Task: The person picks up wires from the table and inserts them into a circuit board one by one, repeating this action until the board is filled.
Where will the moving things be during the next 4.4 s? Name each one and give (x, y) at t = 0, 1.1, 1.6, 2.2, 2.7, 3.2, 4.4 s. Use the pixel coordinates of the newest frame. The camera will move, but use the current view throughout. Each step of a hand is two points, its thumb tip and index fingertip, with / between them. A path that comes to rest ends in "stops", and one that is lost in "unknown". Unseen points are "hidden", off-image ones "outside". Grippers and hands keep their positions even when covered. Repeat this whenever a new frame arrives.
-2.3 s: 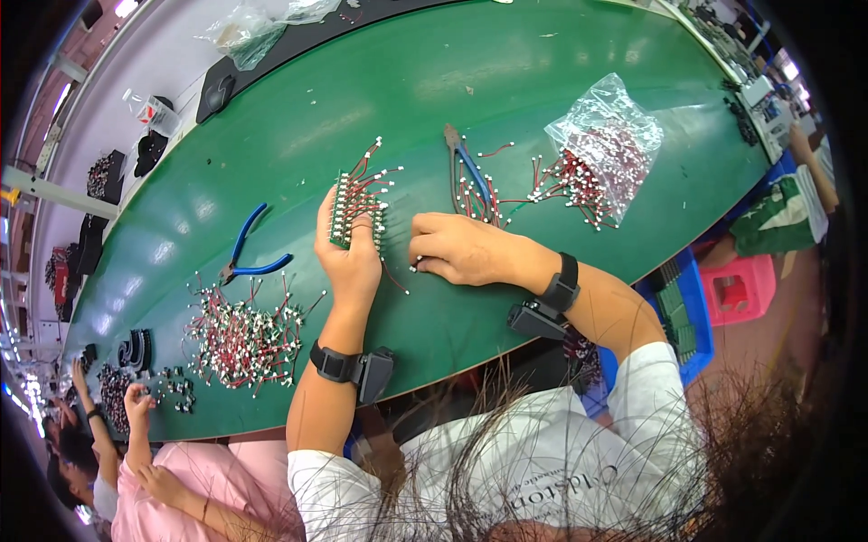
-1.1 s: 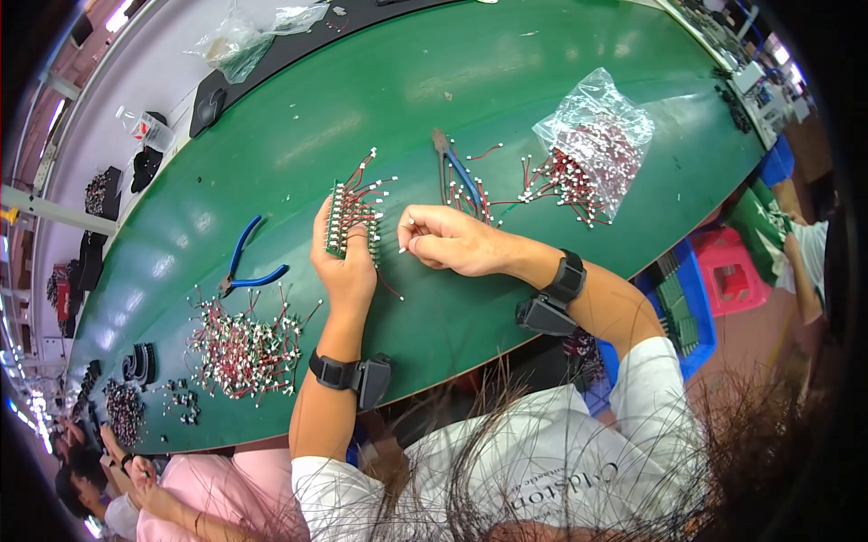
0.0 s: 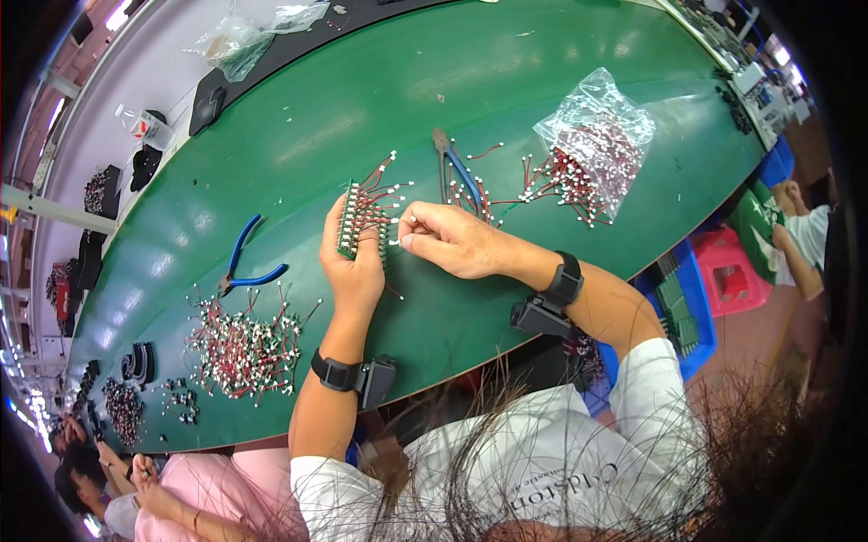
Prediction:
green circuit board with white connectors: (362, 224) (388, 232) (389, 234) (389, 232) (391, 234) (363, 224) (390, 229)
red wire with white plugs: (397, 243) (413, 227) (413, 229) (414, 226) (416, 226) hidden hidden
left hand: (369, 224)/(354, 192) (403, 235)/(388, 201) (402, 239)/(389, 197) (404, 238)/(392, 199) (407, 237)/(395, 201) (368, 225)/(352, 193) (404, 232)/(384, 193)
right hand: (407, 243)/(409, 242) (413, 217)/(416, 203) (412, 217)/(417, 209) (414, 218)/(418, 205) (422, 217)/(425, 207) (420, 211)/(418, 202) (412, 228)/(416, 207)

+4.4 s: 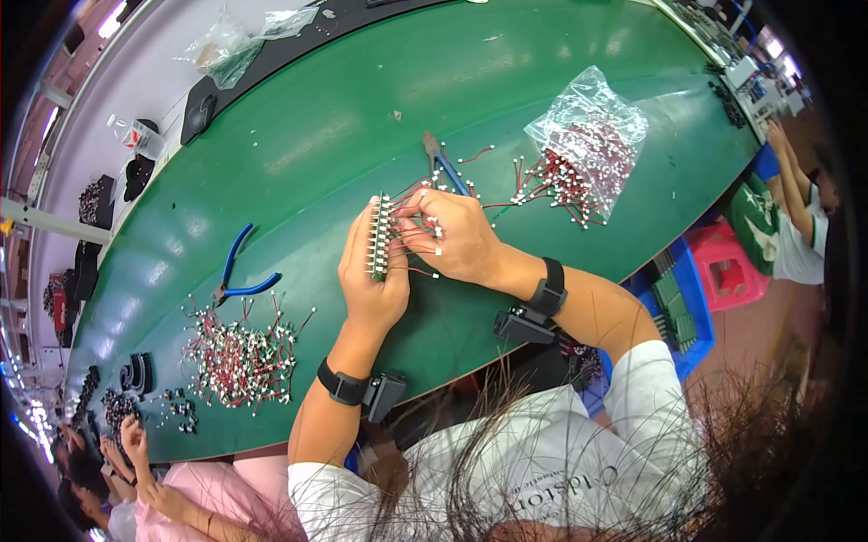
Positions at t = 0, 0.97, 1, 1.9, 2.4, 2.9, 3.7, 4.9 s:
green circuit board with white connectors: (380, 237) (379, 236) (379, 237) (385, 241) (363, 236) (347, 234) (378, 239) (382, 241)
red wire with white plugs: hidden hidden hidden hidden hidden (391, 230) (406, 229) (410, 232)
left hand: (394, 239)/(374, 201) (398, 241)/(381, 202) (398, 241)/(380, 202) (399, 244)/(384, 204) (375, 234)/(355, 200) (354, 231)/(333, 201) (395, 244)/(371, 198) (395, 249)/(375, 199)

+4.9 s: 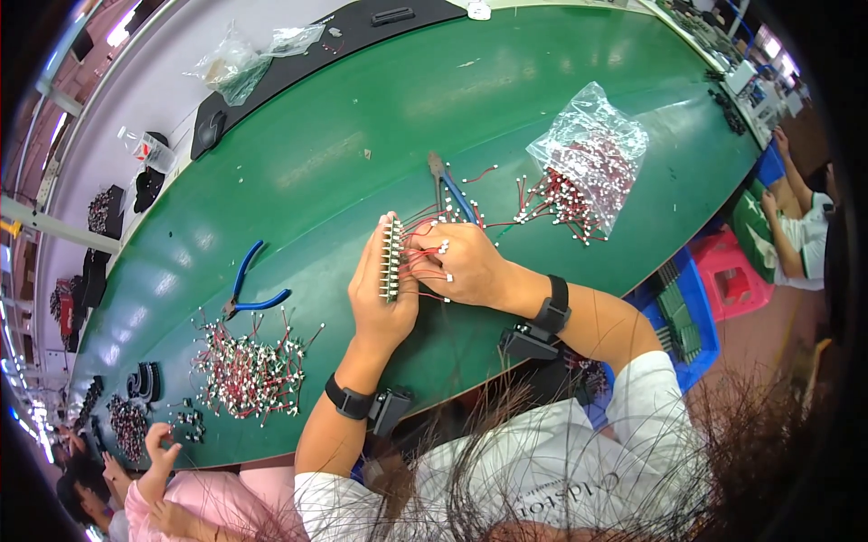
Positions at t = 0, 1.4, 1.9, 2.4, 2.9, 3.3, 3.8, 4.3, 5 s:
green circuit board with white connectors: (391, 259) (392, 258) (391, 260) (399, 259) (347, 250) (333, 247) (335, 248) (338, 247) (346, 246)
red wire with white plugs: (390, 311) (390, 311) (390, 311) (390, 311) (390, 311) (390, 311) (398, 321) (450, 285) (450, 285)
left hand: (404, 267)/(384, 218) (407, 264)/(387, 220) (406, 263)/(384, 218) (410, 266)/(392, 219) (357, 245)/(337, 215) (337, 243)/(330, 222) (337, 243)/(330, 221) (340, 243)/(335, 221) (350, 244)/(334, 214)
right hand: (411, 265)/(405, 245) (414, 268)/(410, 246) (414, 267)/(407, 243) (415, 262)/(412, 245) (430, 215)/(430, 212) (419, 282)/(394, 276) (413, 311)/(404, 310) (443, 234)/(438, 231) (457, 210)/(453, 202)

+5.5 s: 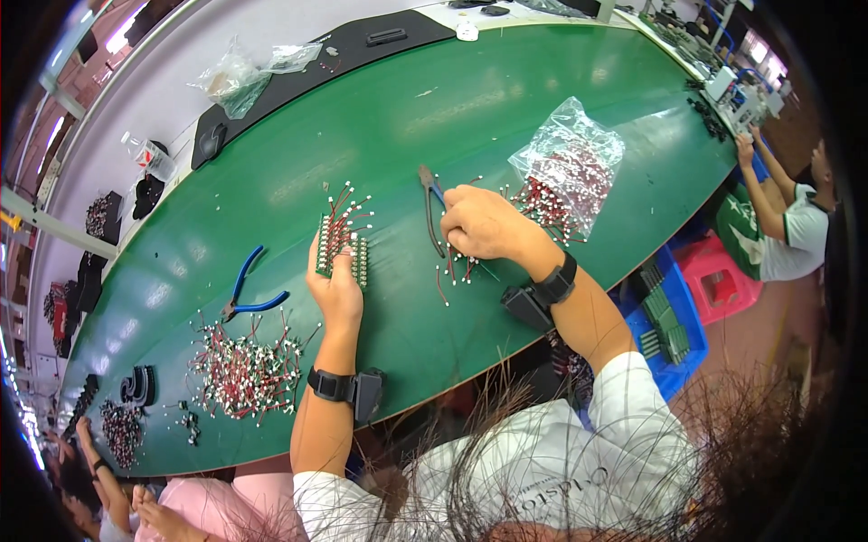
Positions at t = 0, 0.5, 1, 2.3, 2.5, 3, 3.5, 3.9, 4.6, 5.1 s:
bunch of red wires with white plugs: (458, 255) (464, 267) (466, 258) (471, 260) (474, 260) (461, 245) (455, 239) (445, 221) (402, 252) (398, 258)
right hand: (456, 230)/(454, 236) (459, 251)/(460, 256) (452, 237)/(458, 231) (467, 284)/(489, 255) (475, 274)/(488, 258) (476, 262)/(483, 254) (465, 248)/(474, 243) (448, 223)/(453, 224) (421, 262)/(411, 259) (407, 263)/(396, 274)

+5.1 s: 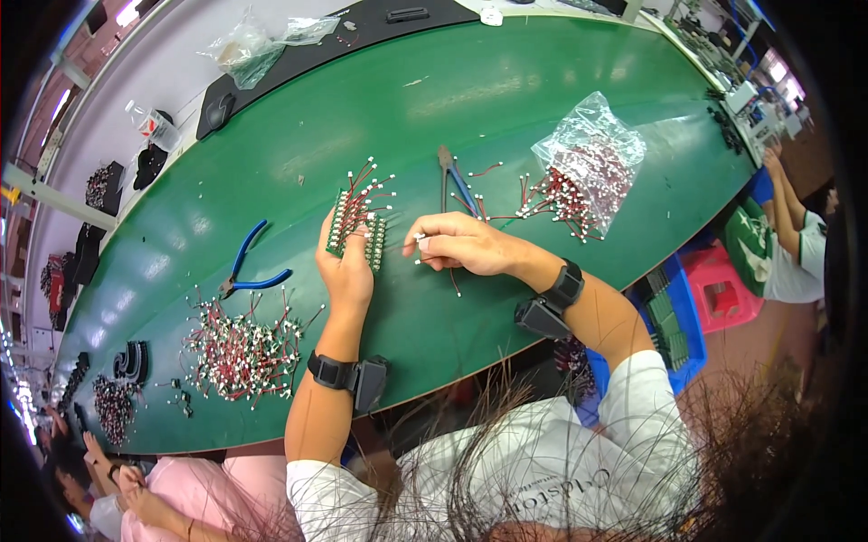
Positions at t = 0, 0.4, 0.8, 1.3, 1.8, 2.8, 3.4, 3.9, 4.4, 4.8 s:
green circuit board with white connectors: (355, 229) (356, 230) (357, 230) (362, 231) (367, 233) (390, 237) (392, 238) (396, 238) stops
red wire with white plugs: (416, 253) (411, 259) (431, 287) stops
left hand: (360, 228)/(350, 201) (362, 228)/(352, 202) (362, 228)/(352, 202) (368, 230)/(357, 201) (376, 232)/(362, 202) (414, 249)/(395, 209) (411, 246)/(391, 205) (415, 246)/(393, 205) (423, 249)/(396, 206) (415, 247)/(394, 204)
right hand: (419, 248)/(406, 258) (415, 252)/(409, 259) (421, 254)/(414, 253) (417, 249)/(418, 250) (417, 261)/(415, 255) (409, 246)/(413, 223) (413, 245)/(412, 222) (414, 245)/(416, 231) stops

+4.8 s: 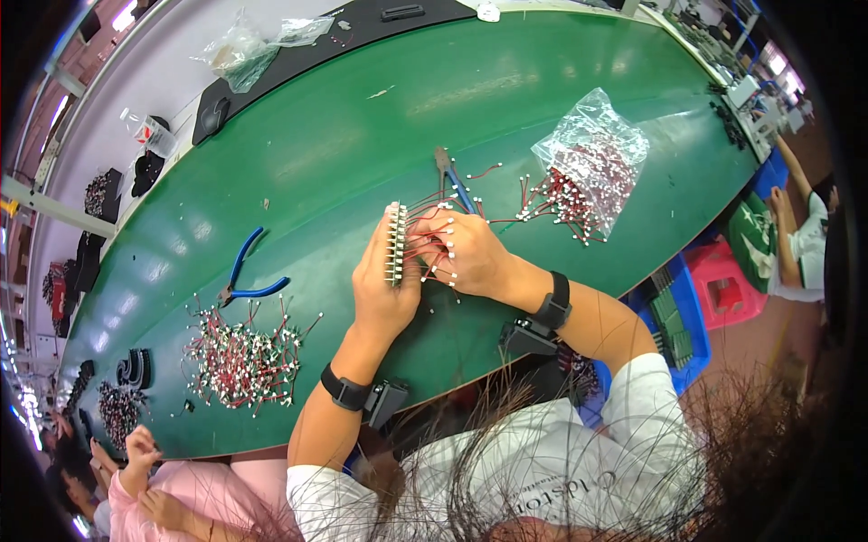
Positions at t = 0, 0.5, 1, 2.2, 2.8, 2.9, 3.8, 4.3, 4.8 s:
green circuit board with white connectors: (396, 244) (359, 234) (362, 233) (388, 241) (391, 243) (393, 244) (394, 244) (397, 245) (361, 234)
left hand: (412, 253)/(390, 209) (372, 232)/(364, 218) (375, 233)/(365, 214) (406, 251)/(386, 210) (414, 254)/(389, 210) (417, 252)/(390, 210) (425, 253)/(389, 209) (413, 260)/(391, 208) (376, 236)/(354, 206)
right hand: (416, 248)/(412, 235) (423, 243)/(419, 233) (414, 261)/(405, 253) (413, 251)/(410, 243) (410, 258)/(411, 242) (411, 259)/(411, 242) (413, 263)/(416, 243) (414, 256)/(412, 244) (416, 242)/(406, 232)

